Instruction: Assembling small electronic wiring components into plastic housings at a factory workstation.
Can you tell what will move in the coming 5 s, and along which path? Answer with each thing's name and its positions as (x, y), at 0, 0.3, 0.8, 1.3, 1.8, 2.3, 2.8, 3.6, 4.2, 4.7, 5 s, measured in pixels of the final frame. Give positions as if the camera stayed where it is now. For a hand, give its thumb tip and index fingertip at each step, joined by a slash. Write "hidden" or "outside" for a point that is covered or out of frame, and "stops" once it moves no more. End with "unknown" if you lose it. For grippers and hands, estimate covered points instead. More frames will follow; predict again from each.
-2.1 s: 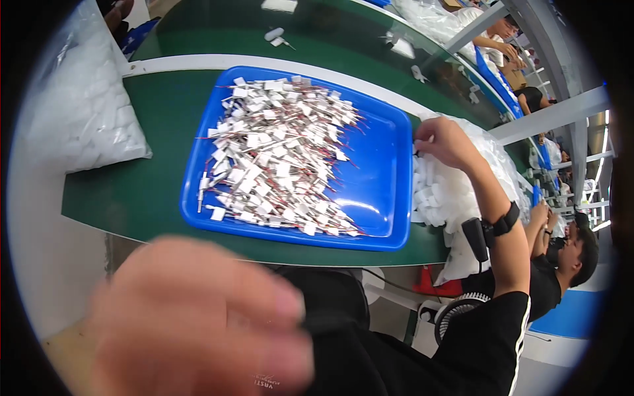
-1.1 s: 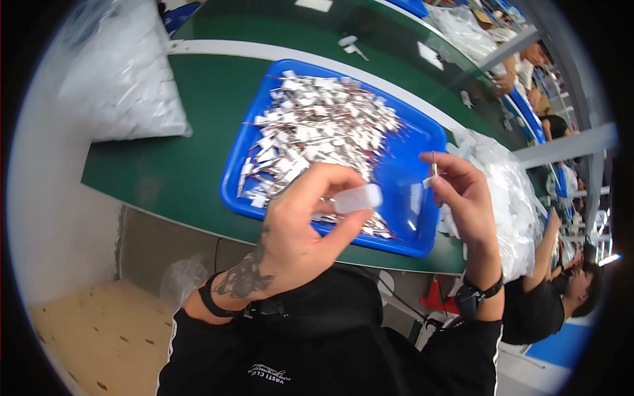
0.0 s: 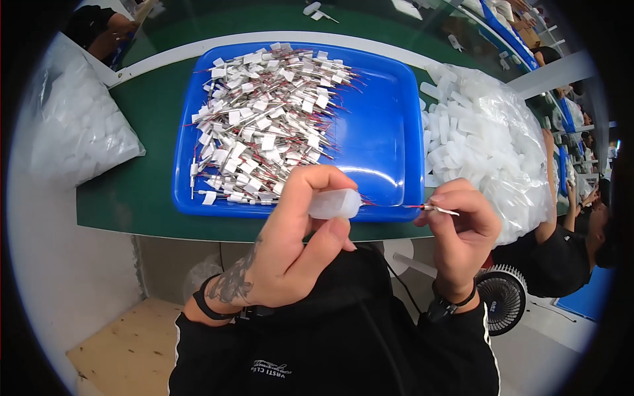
translucent white plastic housing: (335, 204) (338, 193) (338, 210) (333, 231) (363, 233) (412, 242) (437, 29) outside stops
metal pin with red wires and white tab: (432, 208) (411, 221) (387, 224) (377, 237) (400, 236) (403, 240) (449, 33) hidden hidden hidden hidden
translucent white plastic housing: hidden hidden hidden hidden hidden hidden hidden (326, 213) (248, 199) (241, 190) (314, 209)
metal pin with red wires and white tab: hidden hidden hidden hidden hidden hidden hidden hidden hidden (351, 86) (343, 172)
left hand: (355, 226)/(345, 179) (334, 195)/(360, 169) (356, 231)/(370, 180) (350, 246)/(363, 213) (369, 255)/(384, 218) (395, 262)/(396, 216) (305, 367)/(235, 319) (292, 209)/(309, 194) (273, 208)/(242, 202) (265, 194)/(268, 170) (357, 220)/(350, 195)
right hand: (424, 212)/(432, 200) (412, 224)/(424, 208) (397, 227)/(398, 214) (387, 238)/(393, 228) (387, 239)/(398, 230) (409, 247)/(416, 235) (448, 37)/(438, 31) (333, 166)/(334, 166) (349, 99)/(352, 94) (360, 87)/(366, 87) (365, 176)/(359, 171)

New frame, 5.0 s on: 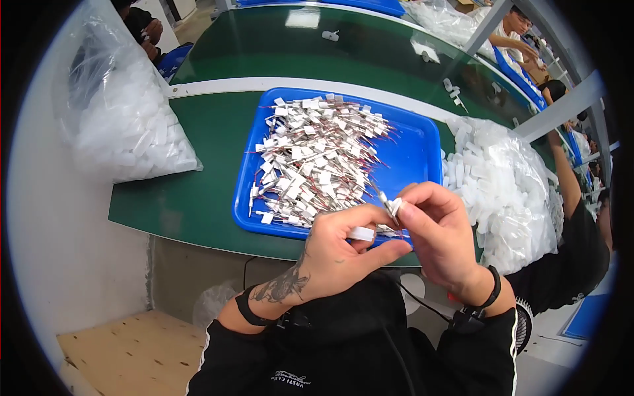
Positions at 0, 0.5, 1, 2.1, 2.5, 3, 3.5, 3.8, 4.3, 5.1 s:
translucent white plastic housing: (362, 234) (387, 248) (389, 266) (364, 293) (389, 266) (380, 237) (412, 238) (405, 244) (397, 251) (390, 259)
metal pin with red wires and white tab: (389, 205) (411, 245) (428, 255) (446, 267) (435, 270) (455, 249) (452, 248) (435, 255) (429, 255) (416, 261)
left hand: (394, 243)/(390, 224) (404, 259)/(395, 267) (405, 266)/(410, 254) (386, 265)/(397, 240) (410, 272)/(416, 260) (385, 247)/(396, 224) (410, 254)/(414, 225) (406, 249)/(408, 227) (403, 254)/(403, 230) (392, 268)/(403, 243)
right hand: (405, 208)/(400, 205) (417, 242)/(405, 231) (427, 258)/(431, 247) (442, 270)/(451, 263) (433, 278)/(440, 265) (453, 252)/(455, 245) (452, 250)/(450, 244) (434, 257)/(440, 249) (429, 256)/(437, 250) (418, 265)/(426, 255)

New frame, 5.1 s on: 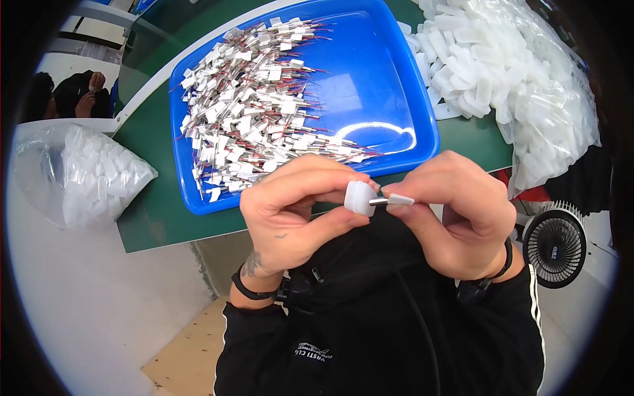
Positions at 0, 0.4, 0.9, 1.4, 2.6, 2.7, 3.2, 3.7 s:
translucent white plastic housing: (360, 198) (369, 210) (373, 214) (302, 217) (261, 211) (192, 191) outside outside
metal pin with red wires and white tab: (388, 200) (394, 212) (416, 214) (432, 208) (410, 202) (416, 160) hidden hidden
translucent white plastic housing: hidden hidden hidden hidden hidden hidden outside (326, 99)
left hand: (359, 215)/(357, 177) (368, 227)/(366, 188) (411, 247)/(393, 186) (426, 245)/(400, 182) (400, 229)/(384, 178) (386, 242)/(349, 167) (120, 375)/(122, 355) (319, 212)/(246, 116)
right hand: (397, 202)/(398, 188) (398, 213)/(403, 199) (424, 217)/(425, 204) (428, 205)/(430, 190) (409, 216)/(423, 194) (423, 167)/(419, 150) (412, 2)/outside (327, 101)/(339, 82)

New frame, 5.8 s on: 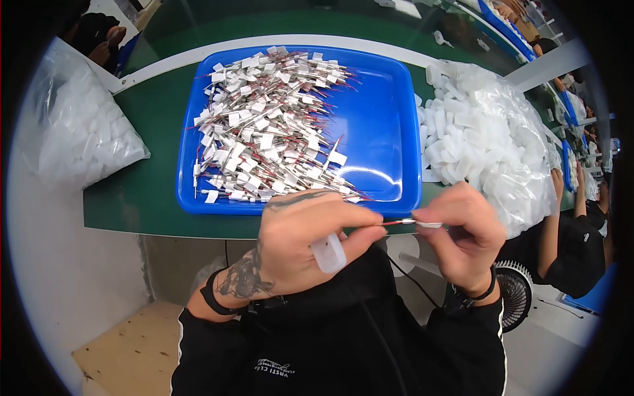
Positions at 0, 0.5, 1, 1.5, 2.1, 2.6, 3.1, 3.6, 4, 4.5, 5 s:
translucent white plastic housing: (329, 252) (380, 238) (386, 227) (377, 243) (335, 216) (327, 228) (325, 235) (340, 251) (425, 260) (461, 264) (421, 8)
metal pin with red wires and white tab: (413, 222) (434, 206) (417, 198) (410, 211) (391, 237) (352, 238) (347, 247) (368, 255) (423, 260) (453, 265) (432, 24)
left hand: (373, 240)/(374, 209) (390, 253)/(390, 217) (393, 231)/(392, 196) (371, 239)/(386, 202) (350, 229)/(357, 171) (351, 240)/(362, 206) (354, 247)/(364, 214) (362, 252)/(377, 219) (392, 263)/(395, 225) (393, 265)/(405, 231) (231, 395)/(221, 348)
right hand: (424, 220)/(425, 213) (436, 212)/(430, 200) (429, 200)/(425, 191) (407, 207)/(423, 194) (400, 230)/(410, 222) (386, 235)/(394, 227) (380, 245)/(393, 232) (378, 240)/(391, 232) (404, 250)/(408, 237) (403, 250)/(412, 246) (425, 42)/(421, 42)

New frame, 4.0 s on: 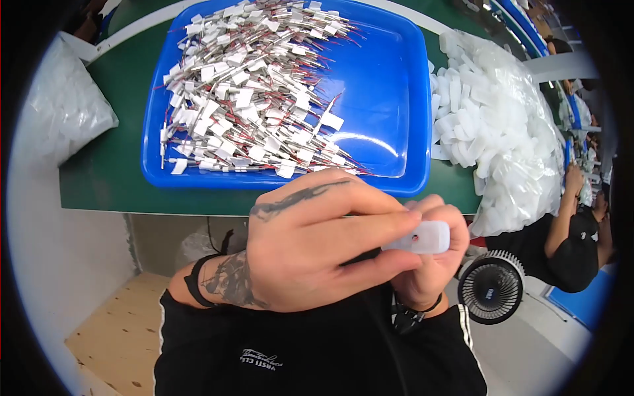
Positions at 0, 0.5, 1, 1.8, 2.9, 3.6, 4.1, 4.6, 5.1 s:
translucent white plastic housing: (417, 238) (455, 247) outside outside outside outside hidden hidden hidden
metal pin with red wires and white tab: (415, 238) (447, 247) outside outside outside outside hidden hidden hidden
translucent white plastic housing: hidden hidden hidden hidden hidden (478, 213) (451, 217) (328, 165) (315, 190)
metal pin with red wires and white tab: hidden hidden hidden (401, 178) (447, 240) (492, 173) (485, 171) (441, 177) (384, 211)
left hand: (395, 257)/(405, 213) (396, 259)/(417, 222) outside (375, 206)/(375, 176) (421, 240)/(418, 226) (451, 199)/(479, 202) (422, 234)/(438, 184) (314, 183)/(334, 146) (302, 211)/(328, 168)
right hand: (409, 241)/(415, 226) (409, 242)/(419, 236) (449, 3)/(442, 3) (399, 200)/(400, 155) (445, 237)/(457, 234) (496, 182)/(492, 171) (486, 173)/(479, 160) (441, 177)/(439, 167) (384, 212)/(396, 202)

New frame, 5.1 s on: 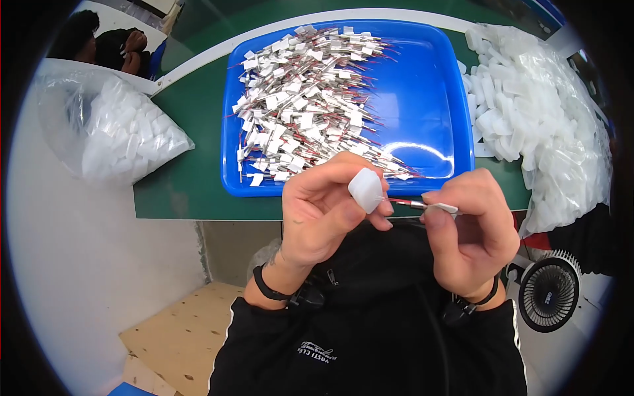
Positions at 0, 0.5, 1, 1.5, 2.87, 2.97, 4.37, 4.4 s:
translucent white plastic housing: (366, 190) (386, 199) (402, 206) (413, 214) (443, 226) (440, 225) (90, 22) (90, 22)
metal pin with red wires and white tab: (426, 206) (419, 210) (422, 217) (432, 222) (436, 229) (433, 227) (95, 15) (95, 15)
left hand: (356, 207)/(375, 172) (381, 214)/(387, 180) (391, 224)/(390, 186) (393, 229)/(397, 197) (436, 265)/(440, 236) (435, 259)/(439, 237) outside outside
right hand: (428, 208)/(433, 196) (421, 216)/(423, 203) (426, 224)/(430, 210) (433, 222)/(440, 208) (450, 244)/(454, 232) (449, 242)/(453, 231) (462, 22)/(461, 12) (470, 35)/(470, 22)

